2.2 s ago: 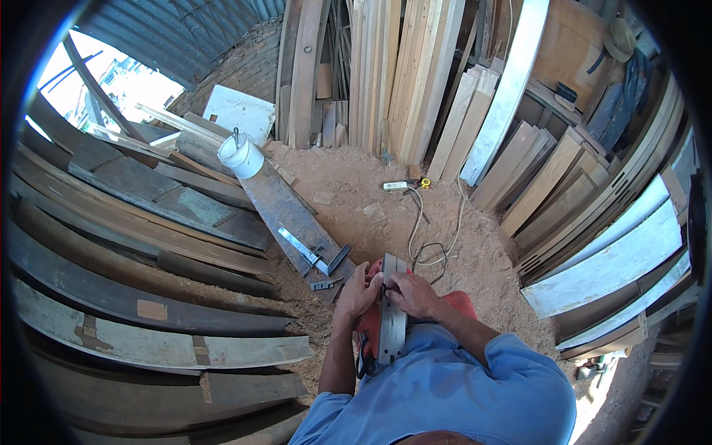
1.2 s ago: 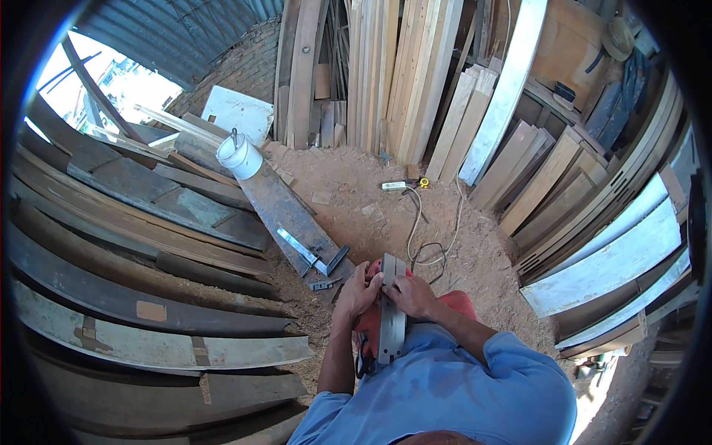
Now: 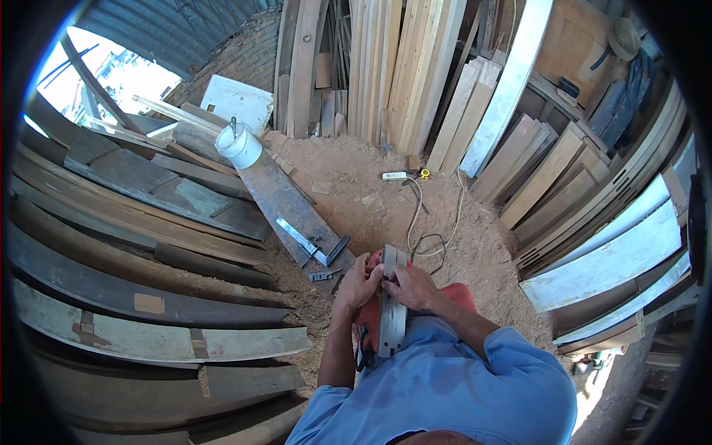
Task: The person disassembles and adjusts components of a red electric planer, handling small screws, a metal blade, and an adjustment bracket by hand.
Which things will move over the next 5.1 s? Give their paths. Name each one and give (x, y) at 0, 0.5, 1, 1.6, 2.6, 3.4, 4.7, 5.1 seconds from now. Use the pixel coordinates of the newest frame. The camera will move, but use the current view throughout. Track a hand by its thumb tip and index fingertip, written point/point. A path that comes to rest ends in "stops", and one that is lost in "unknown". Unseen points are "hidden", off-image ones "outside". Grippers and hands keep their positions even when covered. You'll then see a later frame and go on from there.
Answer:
left hand: (380, 268)/(363, 254) (382, 267)/(367, 255) (386, 267)/(369, 254) (386, 267)/(370, 254) (325, 275)/(338, 264) (339, 267)/(341, 265) (324, 253)/(317, 244) (327, 250)/(320, 245)
right hand: (388, 286)/(394, 278) (390, 285)/(394, 277) (391, 284)/(394, 279) (398, 281)/(396, 276) (336, 288)/(333, 280) (343, 308)/(349, 306) stops

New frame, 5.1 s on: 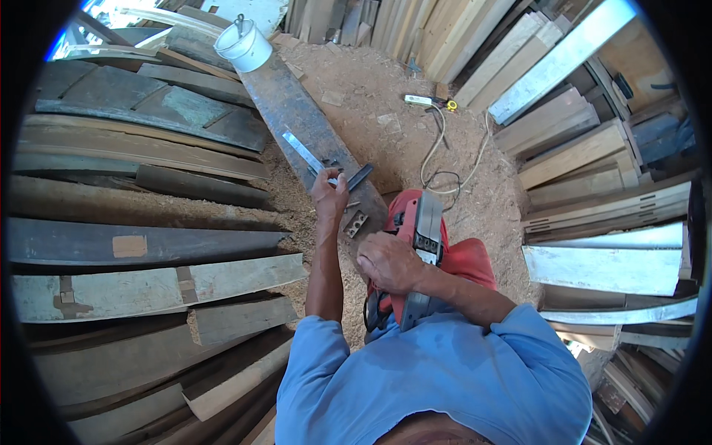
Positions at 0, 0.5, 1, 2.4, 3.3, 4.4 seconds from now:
metal blade clamp plate with holes: hidden (420, 238) (417, 239) (360, 228) (349, 248) (370, 250)
left hand: (341, 177)/(332, 171) (393, 239)/(396, 228) (401, 250)/(408, 233) (344, 227)/(342, 221) (337, 252)/(335, 251) (356, 244)/(359, 238)
right hand: (362, 263)/(364, 258) (445, 237)/(440, 233) (431, 254)/(429, 252) (385, 287)/(385, 247) (388, 292)/(382, 258) (363, 205)/(360, 206)

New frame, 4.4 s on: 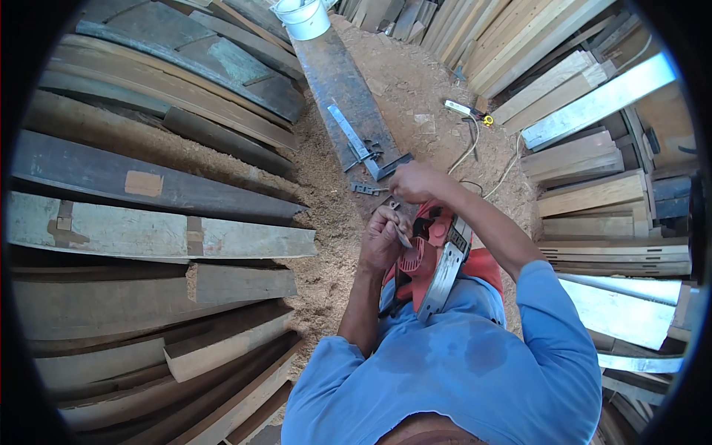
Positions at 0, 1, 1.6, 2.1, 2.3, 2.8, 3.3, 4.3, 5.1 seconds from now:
metal blade clamp plate with holes: (402, 236) (422, 233) (416, 208) (397, 196) (402, 197) (409, 198) (404, 193) (412, 197) (409, 195)
thin metal pick: hidden (387, 168) (433, 208) (430, 200) (425, 199) (423, 202) (411, 192) (422, 194) (421, 196)
left hand: (392, 226)/(395, 221) (410, 223)/(410, 222) (404, 211)/(404, 195) (395, 203)/(396, 179) (399, 202)/(396, 174) (407, 201)/(403, 170) (414, 205)/(410, 172) stops
right hand: (400, 192)/(396, 192) (396, 167)/(395, 162) (436, 210)/(431, 212) (444, 203)/(441, 196) (434, 205)/(431, 199) (434, 206)/(434, 205) (421, 195)/(420, 192) (431, 199)/(431, 197) (435, 197)/(433, 193)

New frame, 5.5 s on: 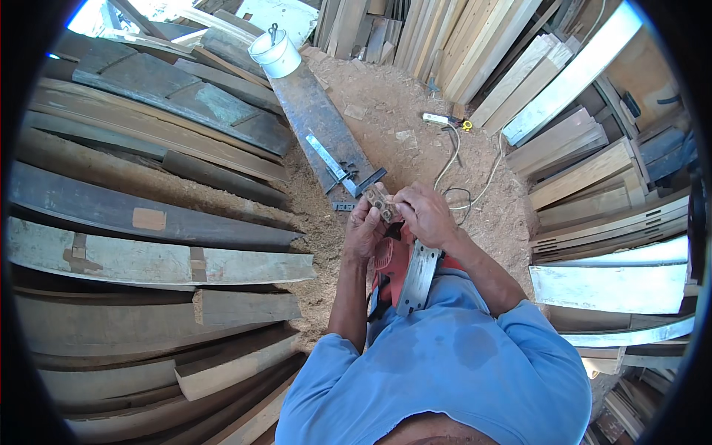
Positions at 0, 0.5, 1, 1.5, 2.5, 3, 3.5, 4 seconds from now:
thin metal pick: (392, 202) (382, 213) (380, 203) (383, 207) (378, 205) (373, 218) stops
left hand: (376, 208)/(380, 185) (362, 199)/(386, 190) (345, 192)/(377, 184) (343, 196)/(375, 190) stops
right hand: (400, 205)/(400, 201) (394, 218)/(392, 214) (391, 209)/(391, 205) (389, 206)/(390, 203) (388, 211)/(388, 208) (383, 223)/(383, 217) (382, 222)/(383, 217) (380, 217)/(381, 213)

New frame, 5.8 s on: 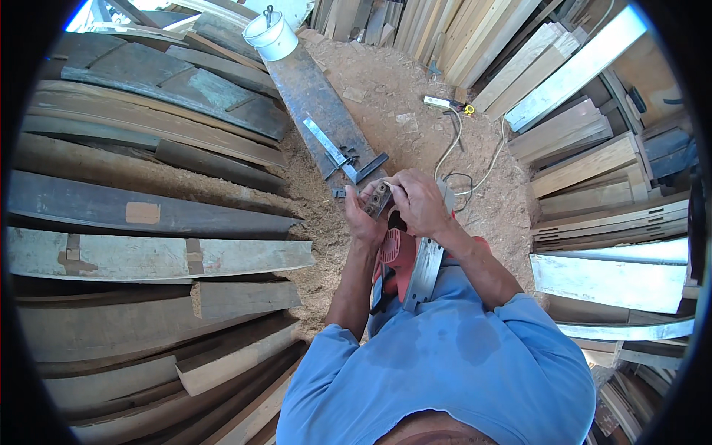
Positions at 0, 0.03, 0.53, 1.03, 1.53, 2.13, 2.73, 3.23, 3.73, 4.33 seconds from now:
thin metal pick: (388, 185) (388, 184) (375, 202) (385, 205) (386, 197) (380, 201) (389, 198) (378, 209) (376, 208) (381, 204)
right hand: (395, 187)/(396, 184) (395, 186)/(395, 183) (387, 202)/(387, 197) (396, 203)/(397, 200) (393, 200)/(393, 197) (390, 202)/(392, 199) (390, 211)/(392, 207) (386, 213)/(387, 209) (385, 214)/(384, 208) (390, 211)/(391, 208)

